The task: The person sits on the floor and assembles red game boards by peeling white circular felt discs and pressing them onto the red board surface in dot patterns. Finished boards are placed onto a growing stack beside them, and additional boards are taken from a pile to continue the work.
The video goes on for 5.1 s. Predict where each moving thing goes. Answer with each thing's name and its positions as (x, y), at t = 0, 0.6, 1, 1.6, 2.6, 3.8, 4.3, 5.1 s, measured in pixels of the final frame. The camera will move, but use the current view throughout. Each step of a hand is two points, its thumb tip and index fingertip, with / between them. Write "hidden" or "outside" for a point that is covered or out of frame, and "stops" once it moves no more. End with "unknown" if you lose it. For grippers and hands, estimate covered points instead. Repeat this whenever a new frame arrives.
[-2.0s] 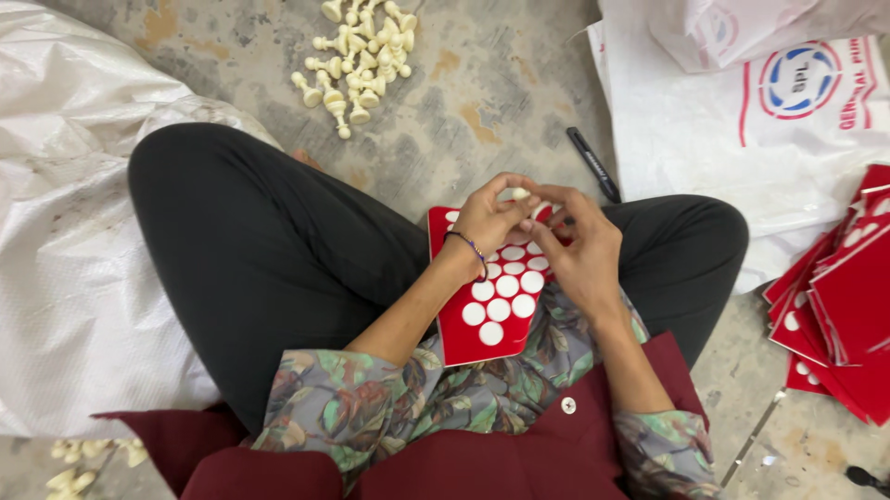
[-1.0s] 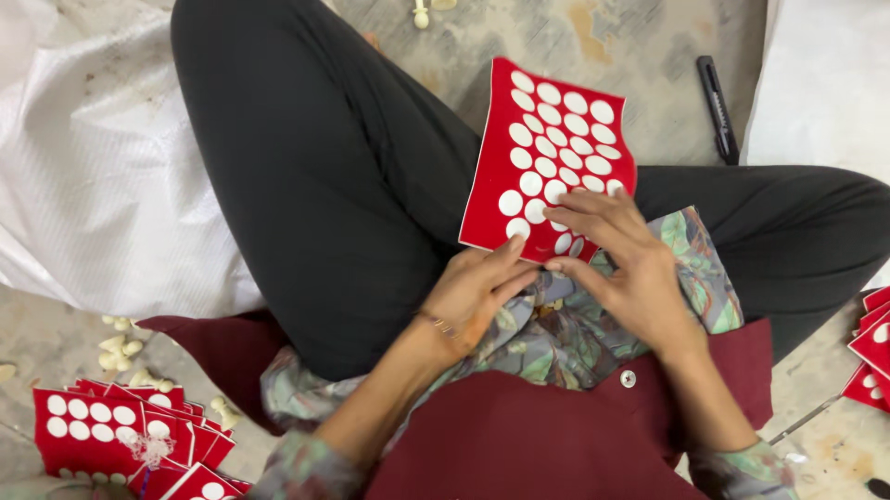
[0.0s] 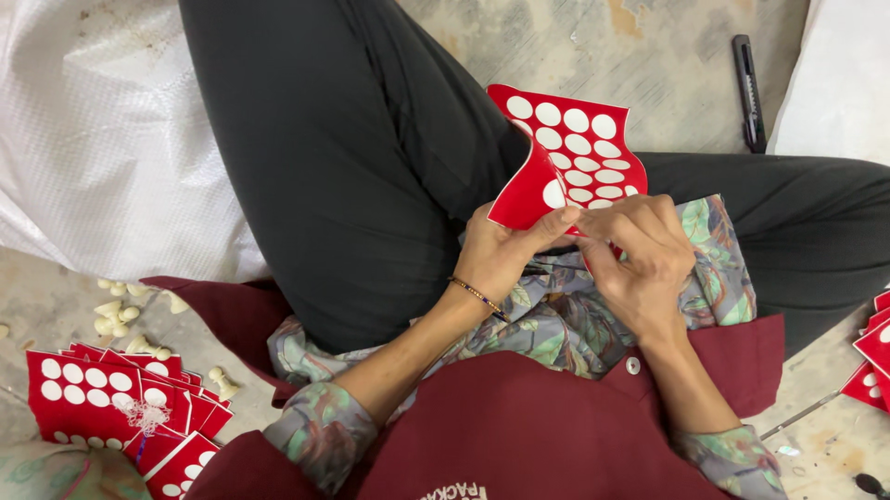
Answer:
white chess pawn: hidden hidden hidden (560, 68) (613, 105) (553, 29) stops
white chess pawn: hidden hidden hidden hidden hidden outside (626, 131) (630, 149)
small red felt disc: hidden hidden hidden (573, 173) (609, 187) (579, 183) (624, 153) (628, 158)
left hand: (565, 211)/(571, 205) (467, 47)/outside outside (560, 62)/(570, 56) (595, 98)/(623, 87) outside (607, 120)/(628, 111) (609, 146)/(627, 134)
right hand: (580, 230)/(585, 222) (560, 220)/(555, 218) (554, 197)/(553, 191) (578, 167)/(583, 165) (621, 172)/(630, 168) (586, 176)/(595, 169) (630, 158)/(638, 154) (639, 150)/(648, 147)

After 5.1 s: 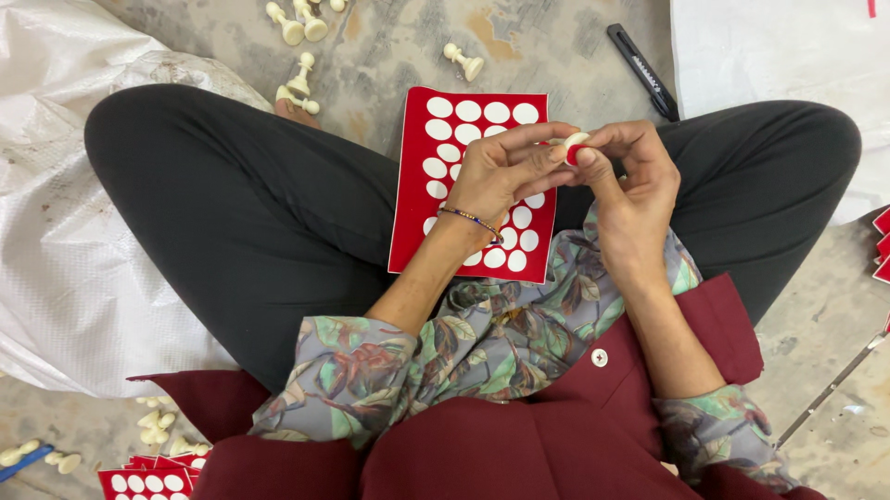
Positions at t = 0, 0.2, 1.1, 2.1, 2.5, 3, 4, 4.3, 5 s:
red felt sheet with many white circles: (466, 183) (466, 183) (466, 183) (499, 182) (855, 139) (802, 367) (778, 350) stops
white chess pawn: (574, 144) (574, 153) (587, 159) hidden hidden hidden hidden hidden hidden
small red felt disc: (574, 154) (575, 157) (597, 164) hidden hidden hidden hidden hidden hidden
left hand: (554, 147)/(571, 131) (552, 151)/(571, 137) (564, 157)/(565, 145) (465, 142)/(454, 96) (448, 121)/(450, 102) (470, 141)/(475, 129) (555, 288)/(552, 269) (526, 219)/(517, 211) (530, 185)/(519, 179)
right hand: (581, 143)/(591, 138) (578, 151)/(612, 126) (583, 177)/(592, 149) (554, 153)/(576, 80) (844, 146)/outside (864, 361)/(872, 358) (642, 260)/(636, 243) (565, 299)/(557, 285) (537, 289)/(535, 280)

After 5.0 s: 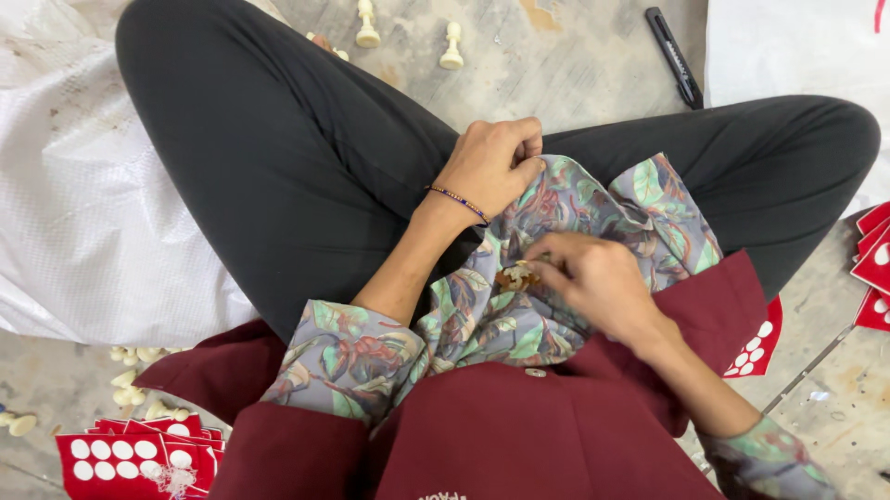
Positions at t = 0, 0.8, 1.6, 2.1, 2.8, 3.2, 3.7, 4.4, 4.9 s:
red felt sheet with eight large white circles: outside outside outside outside (650, 74) (623, 144) (566, 218) (608, 57) (692, 257)
left hand: (541, 163)/(530, 156) (530, 185)/(530, 189) (492, 186)/(491, 189) (529, 169)/(536, 182) (591, 146)/(605, 134) (593, 195)/(611, 177) (566, 124)/(569, 168) (486, 77)/(515, 70) (479, 31)/(542, 44)
right hand: (537, 268)/(535, 259) (868, 381)/(790, 375) (854, 219)/outside outside (582, 232)/(576, 220) (627, 162)/(651, 108) (566, 180)/(589, 123) (735, 160)/(743, 116) (796, 119)/(766, 66)

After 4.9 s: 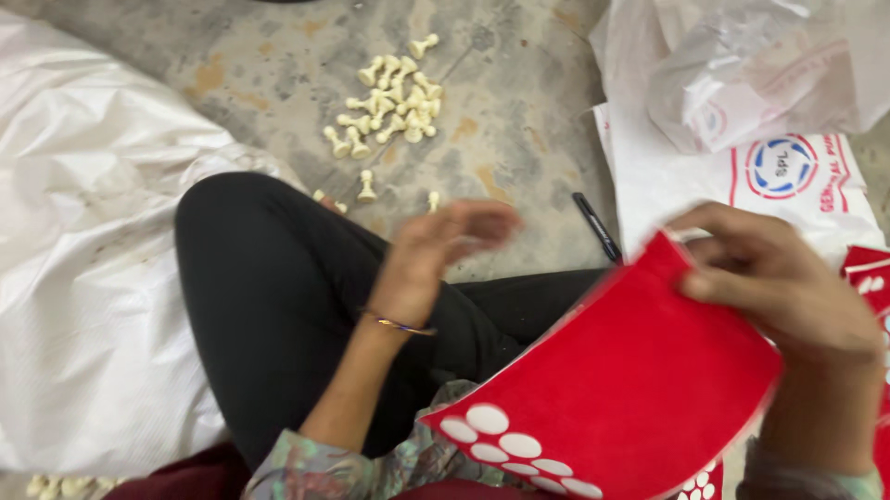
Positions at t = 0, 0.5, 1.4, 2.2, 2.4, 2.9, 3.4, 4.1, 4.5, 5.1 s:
red felt sheet with eight large white circles: (626, 389) (511, 337) (486, 363) (476, 368) (487, 357) stops
white chess pawn: (434, 201) (434, 201) (434, 201) (434, 201) (434, 201) (458, 209) (505, 223) (539, 233) (538, 237) (533, 241)
small red felt disc: hidden hidden hidden hidden (490, 263) (484, 254) (512, 239) (541, 239) stops
left hand: (455, 209)/(500, 216) (528, 268)/(535, 249) (520, 268)/(519, 263) (492, 259)/(489, 258) (447, 232)/(445, 220) (440, 213)/(457, 193) (497, 219)/(507, 215) (528, 227)/(543, 220) (526, 231)/(540, 223) (521, 232)/(538, 231)
right hand: (685, 282)/(659, 243) (591, 246)/(598, 197) (526, 285)/(533, 270) (512, 279)/(516, 272) (496, 262)/(500, 258) (490, 255)/(494, 255) (517, 243)/(518, 240) (549, 238)/(548, 236) (546, 236)/(546, 235) (537, 239)/(552, 226)

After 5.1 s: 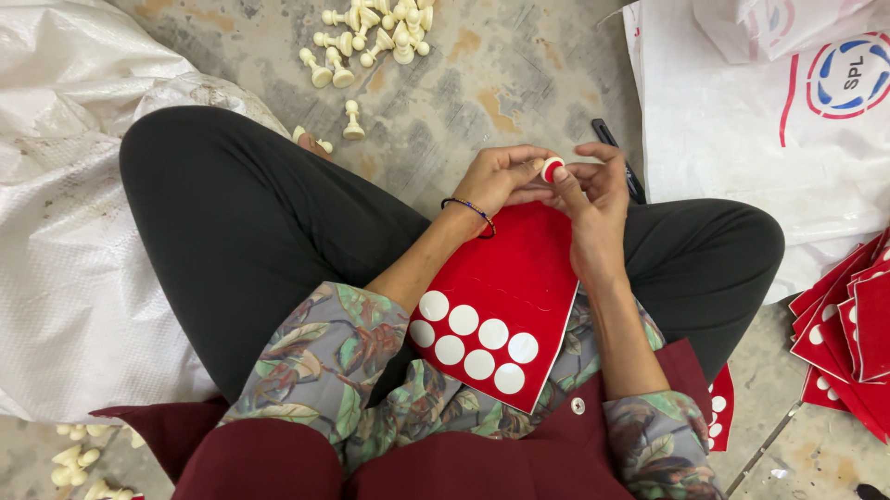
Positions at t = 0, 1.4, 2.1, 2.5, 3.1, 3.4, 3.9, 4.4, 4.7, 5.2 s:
red felt sheet with eight large white circles: (501, 299) (503, 279) (506, 265) (497, 283) (495, 281) (494, 280) (499, 287) (500, 290) stops
left hand: (538, 162)/(556, 161) (500, 209)/(477, 151) (518, 222)/(535, 137) (536, 188)/(544, 195) (527, 157)/(527, 179) (529, 157)/(527, 178) (534, 176)/(528, 170) (533, 205)/(529, 193) stops
right hand: (555, 169)/(573, 153) (580, 215)/(586, 177) (552, 185)/(569, 140) (547, 195)/(555, 170) (557, 186)/(556, 183) (553, 189)/(553, 175) (551, 204)/(550, 184) (551, 201)/(553, 191) (552, 200)/(560, 201) (559, 194)/(566, 197)

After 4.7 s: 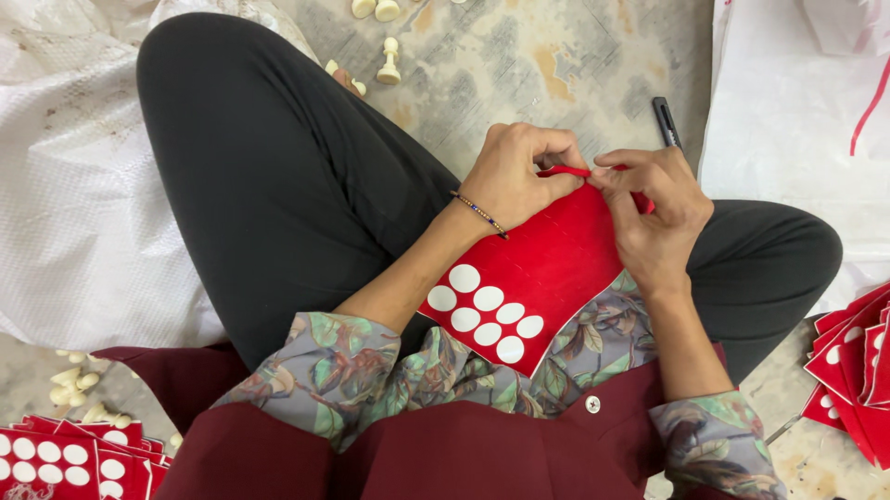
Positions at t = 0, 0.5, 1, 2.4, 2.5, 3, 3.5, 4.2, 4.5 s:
red felt sheet with eight large white circles: (535, 264) (538, 265) (535, 263) (535, 252) (531, 256) (542, 271) (524, 264) (447, 210) (447, 210)
small red felt disc: hidden hidden hidden hidden hidden hidden (609, 161) (465, 176) (474, 161)
left hand: (577, 178)/(577, 167) (580, 174)/(581, 166) (581, 178)/(580, 169) (592, 151)/(597, 159) (595, 156)/(599, 162) (600, 171)/(592, 167) (581, 163)/(583, 152) (377, 60)/(382, 42) (405, 46)/(407, 31)
right hand: (598, 174)/(608, 176) (608, 168)/(616, 173) (617, 171)/(616, 174) (618, 179)/(625, 157) (614, 181)/(620, 154) (618, 178)/(625, 167) (619, 165)/(610, 163) (485, 167)/(474, 171) (493, 163)/(481, 167)

